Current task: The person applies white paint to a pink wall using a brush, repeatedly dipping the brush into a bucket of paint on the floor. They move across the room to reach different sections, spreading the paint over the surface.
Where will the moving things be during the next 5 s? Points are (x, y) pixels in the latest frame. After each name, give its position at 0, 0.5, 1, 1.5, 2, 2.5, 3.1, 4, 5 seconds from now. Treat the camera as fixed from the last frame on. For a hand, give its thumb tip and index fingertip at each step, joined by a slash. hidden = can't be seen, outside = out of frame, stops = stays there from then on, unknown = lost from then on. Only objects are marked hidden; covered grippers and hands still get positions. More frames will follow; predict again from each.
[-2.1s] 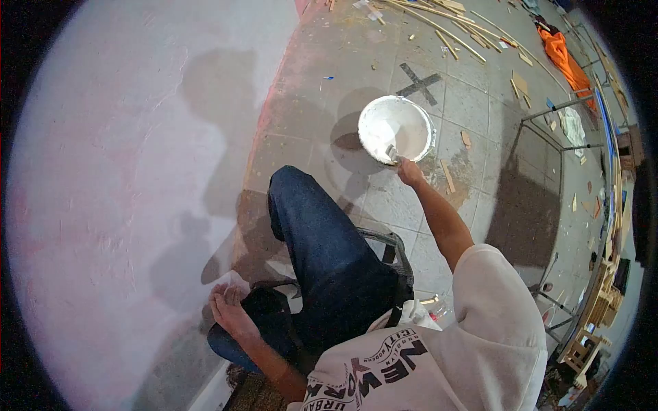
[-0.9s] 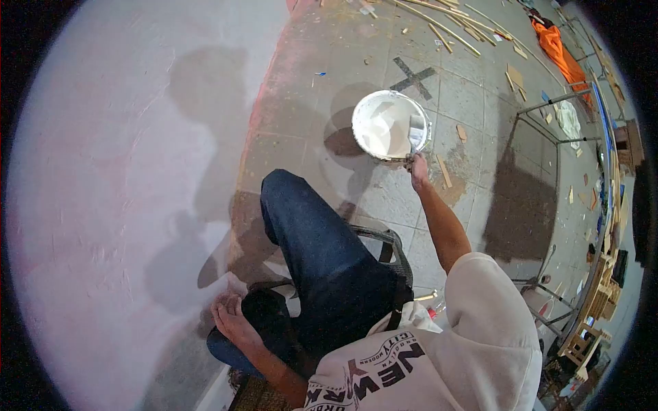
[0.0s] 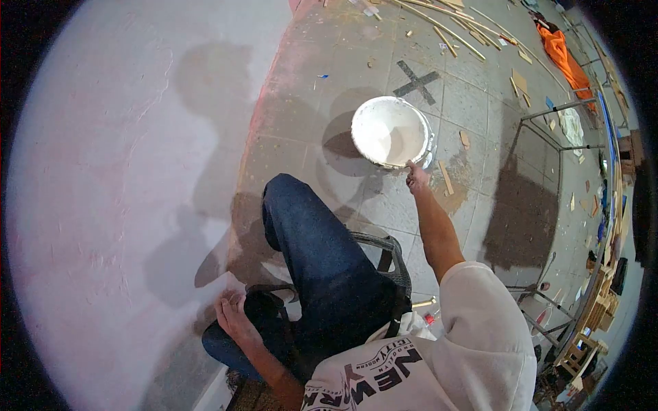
white paint bucket: (391, 133) (397, 181) (399, 213) stops
paintbrush: (425, 164) (420, 222) (452, 249) (403, 206) (382, 207) (386, 207) (406, 218) (381, 207) (399, 212)
left hand: (223, 299)/(227, 291) (225, 303)/(228, 291) (236, 301)/(239, 290) (235, 305)/(239, 295) (240, 296)/(242, 287) (241, 295)/(241, 285) (241, 299)/(242, 288) (244, 290)/(250, 281) (245, 296)/(246, 285)
right hand: (408, 160)/(411, 168) (402, 216)/(406, 226) (442, 249)/(445, 251) (409, 207)/(408, 207) (385, 204)/(385, 207) (396, 205)/(395, 209) (427, 218)/(418, 223) (385, 207)/(383, 208) (395, 217)/(394, 222)

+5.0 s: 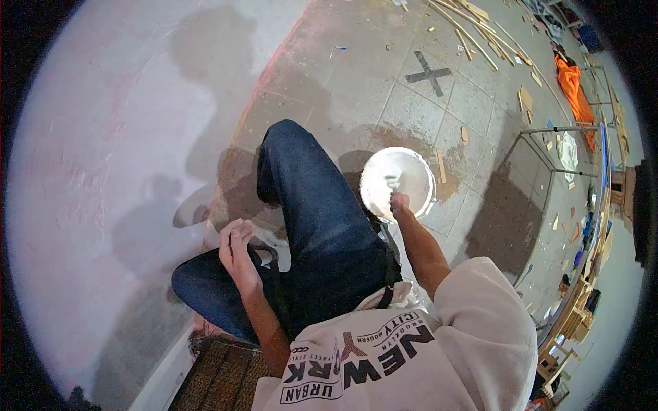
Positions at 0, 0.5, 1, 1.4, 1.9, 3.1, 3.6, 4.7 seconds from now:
paintbrush: (395, 187) (399, 192) (386, 194) (394, 193) (398, 192) (174, 305) (167, 313) hidden
left hand: (235, 232)/(238, 221) (232, 235)/(235, 225) (231, 236)/(234, 225) (230, 236)/(232, 226) (223, 243)/(231, 230) (201, 344)/(195, 337) (184, 334)/(188, 336) (150, 344)/(149, 340)
right hand: (390, 192)/(388, 196) (388, 195)/(387, 200) (384, 196)/(383, 202) (392, 196)/(390, 202) (400, 206)/(395, 205) (213, 313)/(218, 329) (191, 310)/(196, 319) unknown

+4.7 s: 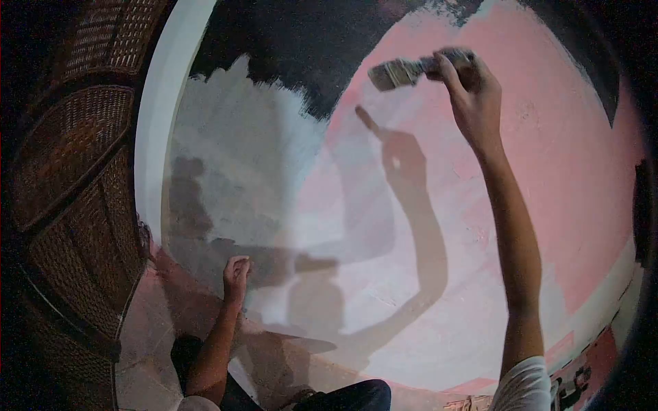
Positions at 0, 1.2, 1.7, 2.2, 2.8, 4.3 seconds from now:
paintbrush: (411, 70) (301, 132) (334, 114) (347, 81) (284, 146) (337, 53)
left hand: (250, 263)/(250, 261) (215, 252)/(218, 252) (212, 254)/(216, 254) (216, 255)/(220, 254) stops
right hand: (444, 62)/(441, 60) (311, 132)/(303, 122) (332, 128)/(321, 114) (335, 105)/(331, 95) (290, 149)/(277, 140) (315, 69)/(306, 54)

